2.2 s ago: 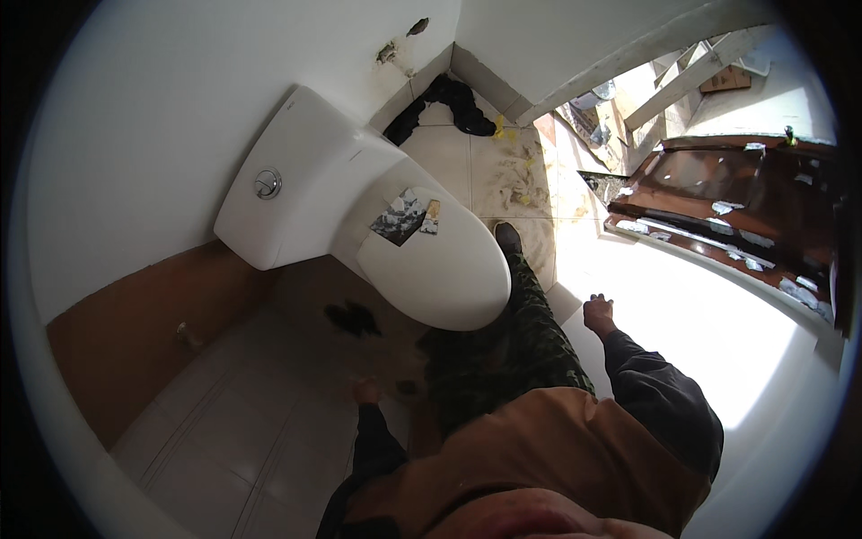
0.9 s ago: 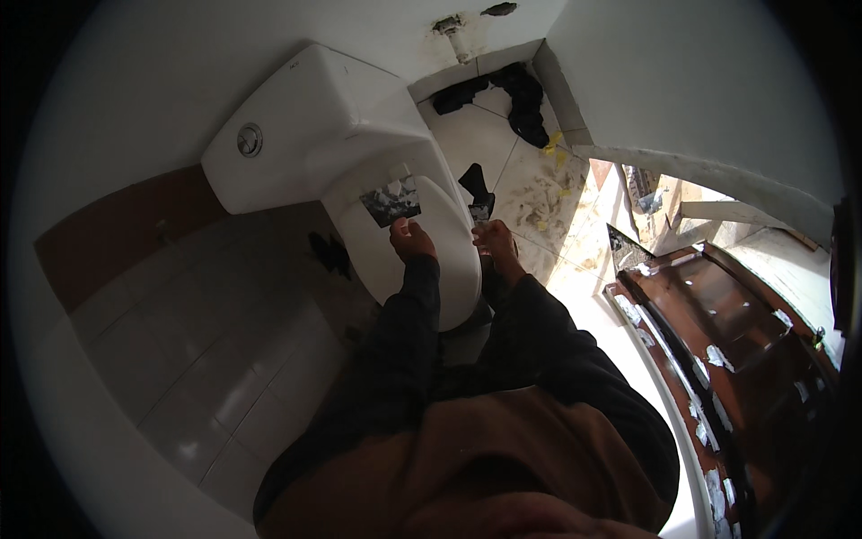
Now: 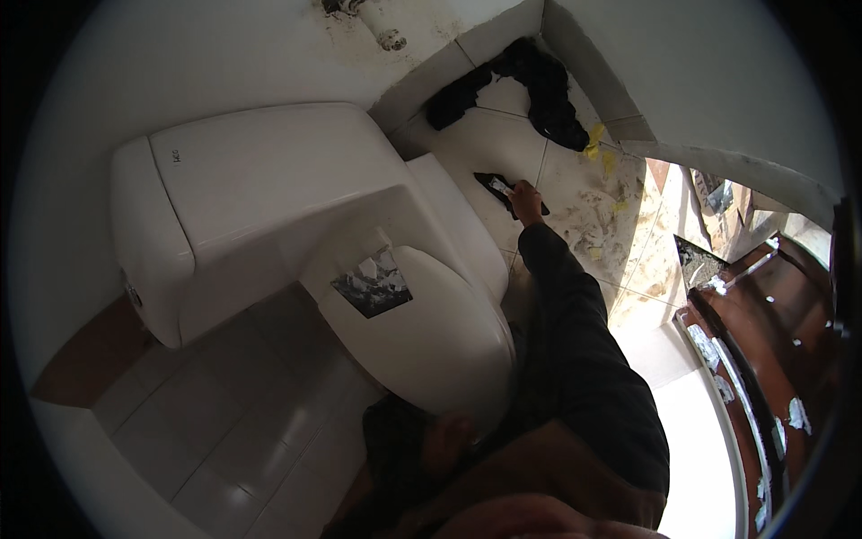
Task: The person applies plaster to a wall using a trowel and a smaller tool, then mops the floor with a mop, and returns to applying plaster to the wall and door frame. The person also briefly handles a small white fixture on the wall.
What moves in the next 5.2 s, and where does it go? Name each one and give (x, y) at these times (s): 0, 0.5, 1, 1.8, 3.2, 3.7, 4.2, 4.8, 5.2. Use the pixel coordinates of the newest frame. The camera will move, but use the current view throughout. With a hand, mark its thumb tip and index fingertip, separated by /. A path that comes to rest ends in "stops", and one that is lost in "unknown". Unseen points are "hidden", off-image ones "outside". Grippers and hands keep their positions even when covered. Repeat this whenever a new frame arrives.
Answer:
small putty knife with wooden handle: (502, 187) (567, 339) (633, 333) (670, 442) hidden (788, 273) (759, 255) (739, 335) (746, 353)
small black sandpaper piece: (496, 190) (534, 382) (432, 520) (432, 520) (318, 458) (159, 486) outside hidden hidden
left hand: (464, 428)/(468, 420) (493, 427)/(492, 398) (133, 488)/(133, 467) (103, 442)/(103, 416) unknown
right hand: (507, 193)/(514, 190) (616, 438)/(613, 424) (654, 434)/(649, 432) outside unknown

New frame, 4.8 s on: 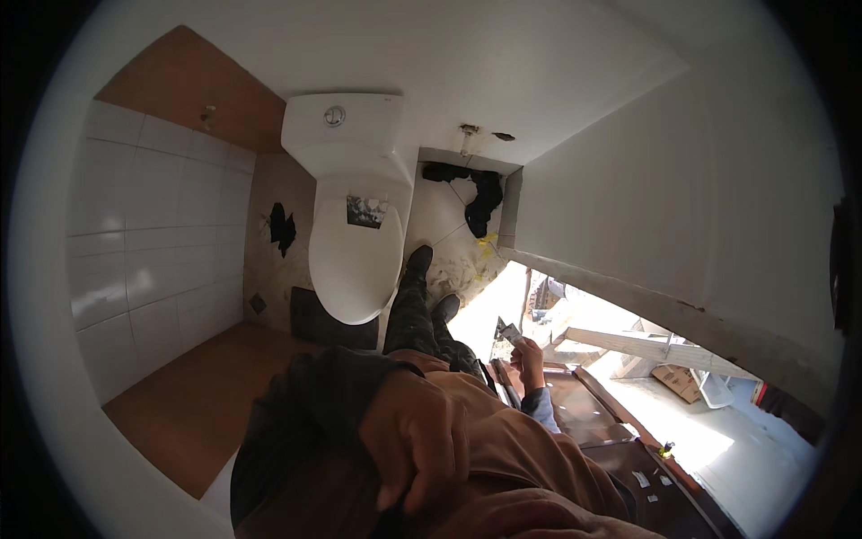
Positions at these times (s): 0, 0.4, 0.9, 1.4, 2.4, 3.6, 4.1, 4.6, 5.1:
wide metal scraper with black grip: (366, 212) (366, 212) (368, 211) (374, 218) (575, 346) (601, 399) (652, 415) (661, 419) (660, 418)
small putty knife with wooden handle: (512, 336) (512, 351) (516, 363) (508, 362) hidden hidden hidden (549, 409) (535, 417)
small black sandpaper piece: (392, 519) hidden hidden hidden (471, 369) stops
left hand: (369, 512)/(399, 509) (443, 278)/(455, 278) (373, 220)/(344, 218) (365, 222)/(355, 220) (559, 334)/(554, 323) outside (620, 410)/(614, 389) (670, 389)/(668, 385) (681, 389)/(685, 401)
right hand: (518, 342)/(517, 341) (516, 356)/(514, 354) (519, 367)/(518, 366) (511, 369)/(511, 367) (559, 374)/(546, 369) (577, 425)/(570, 424) (618, 437)/(605, 430) (542, 402)/(539, 395) (530, 424)/(530, 420)

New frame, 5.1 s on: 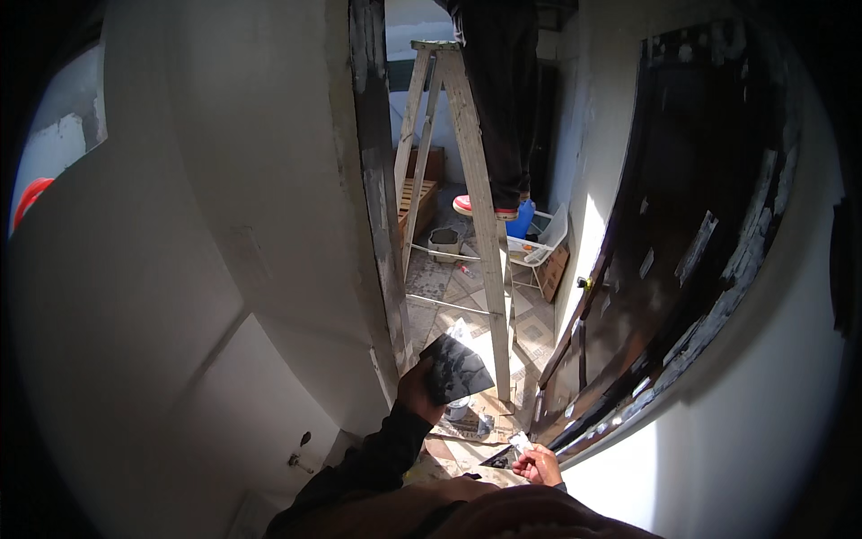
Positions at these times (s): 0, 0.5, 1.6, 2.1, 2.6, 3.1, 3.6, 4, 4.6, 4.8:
wide metal scraper with black grip: (455, 369) (449, 321) (430, 361) (434, 357) (450, 340) (496, 305) (502, 333) (495, 331) (494, 318) (493, 321)
small putty knife with wooden handle: (523, 446) (546, 335) (393, 95) (395, 129) (571, 356) (549, 435) (555, 356) (539, 356) (563, 329) (594, 285)
left hand: (431, 357)/(446, 347) (420, 309)/(437, 297) (411, 352)/(427, 343) (413, 344)/(429, 335) (427, 328)/(442, 316) (470, 296)/(474, 290) (482, 316)/(488, 306) (477, 315)/(477, 316) (468, 313)/(471, 299) (467, 322)/(466, 302)
right hand: (528, 450)/(527, 449) (559, 346)/(557, 337) (420, 80)/(413, 78) (434, 123)/(419, 119) (574, 372)/(572, 372) (556, 446)/(557, 438) (579, 383)/(557, 365) (572, 375)/(550, 361) (582, 338)/(572, 329) (618, 301)/(612, 282)

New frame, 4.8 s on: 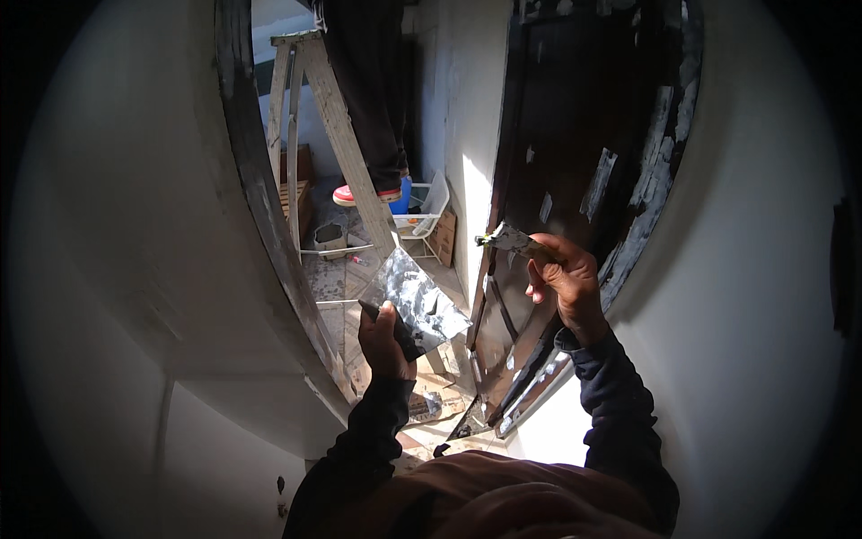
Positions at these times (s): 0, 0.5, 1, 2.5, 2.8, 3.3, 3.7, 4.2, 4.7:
wide metal scraper with black grip: (415, 305) (405, 354) (407, 371) (410, 377) (411, 376) (412, 373) (406, 374) stops
small putty knife with wooden handle: (512, 240) hidden hidden outside outside outside outside outside outside
left hand: (390, 313)/(381, 294) (386, 353)/(383, 339) (389, 365)/(384, 351) (396, 372)/(394, 357) (397, 373)/(395, 357) (393, 372)/(394, 359) (387, 372)/(388, 357) stops

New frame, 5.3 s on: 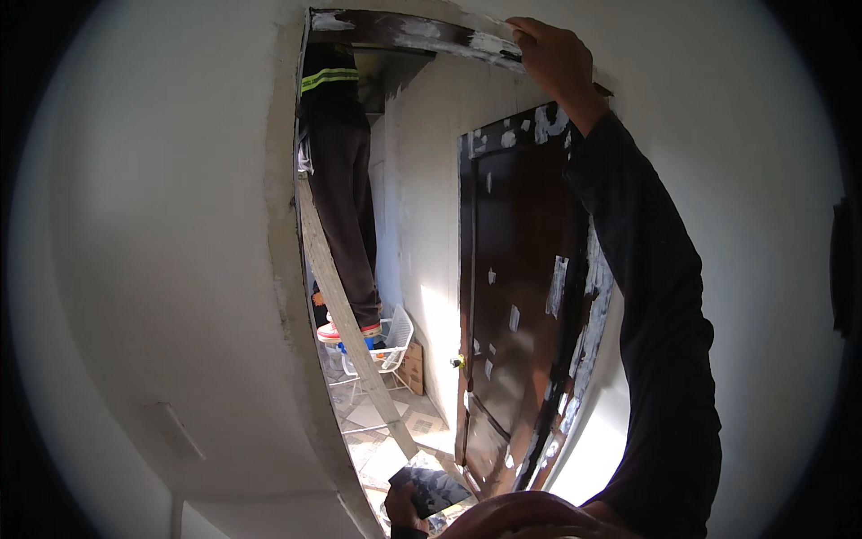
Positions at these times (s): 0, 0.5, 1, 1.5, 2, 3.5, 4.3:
wide metal scraper with black grip: (430, 485) (424, 491) (419, 492) (415, 494) (413, 495) (403, 498) (399, 495)
small putty knife with wooden handle: (505, 27) (424, 4) (410, 9) (392, 6) (374, 3) (305, 59) (522, 324)
left hand: (411, 485)/(408, 474) (407, 488)/(405, 476) (401, 491)/(400, 479) (396, 492)/(397, 481) (392, 494)/(393, 483) (388, 502)/(384, 489) (376, 495)/(381, 484)
right hand: (517, 34)/(509, 23) (441, 15)/(431, 4) (430, 7)/(418, 0) (415, 10)/(403, 2) (386, 8)/outside (342, 49)/(312, 44) (532, 346)/(517, 336)

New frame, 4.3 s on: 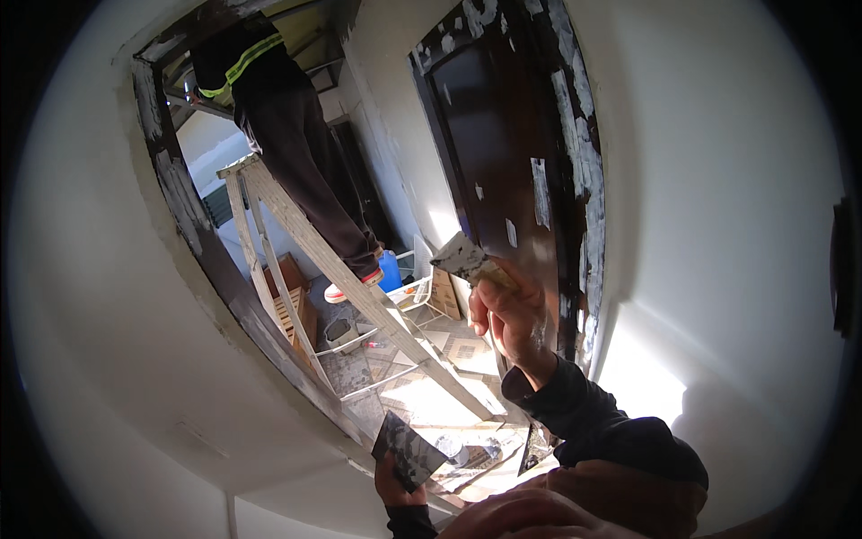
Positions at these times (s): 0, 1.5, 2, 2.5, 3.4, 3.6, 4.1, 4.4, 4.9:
wide metal scraper with black grip: (408, 451) (449, 406) (430, 413) (464, 432) (458, 429) (460, 429) (462, 427) (465, 425) (455, 426)
small putty knife with wooden handle: (470, 261) (555, 388) (533, 403) (524, 122) (519, 57) (522, 60) (517, 57) (517, 63) (511, 36)
left hand: (385, 456)/(390, 442) (432, 417)/(424, 403) (411, 422)/(408, 415) (447, 437)/(443, 426) (439, 430)/(446, 421) (442, 428)/(450, 416) (444, 429)/(451, 417) (447, 424)/(453, 413) (438, 427)/(443, 418)
right hand: (485, 288)/(469, 277) (565, 393)/(558, 387) (541, 403)/(537, 397) (538, 128)/(530, 126) (532, 61)/(525, 62) (531, 56)/(529, 54) (525, 50)/(525, 48) (532, 68)/(531, 64) (521, 35)/(521, 28)

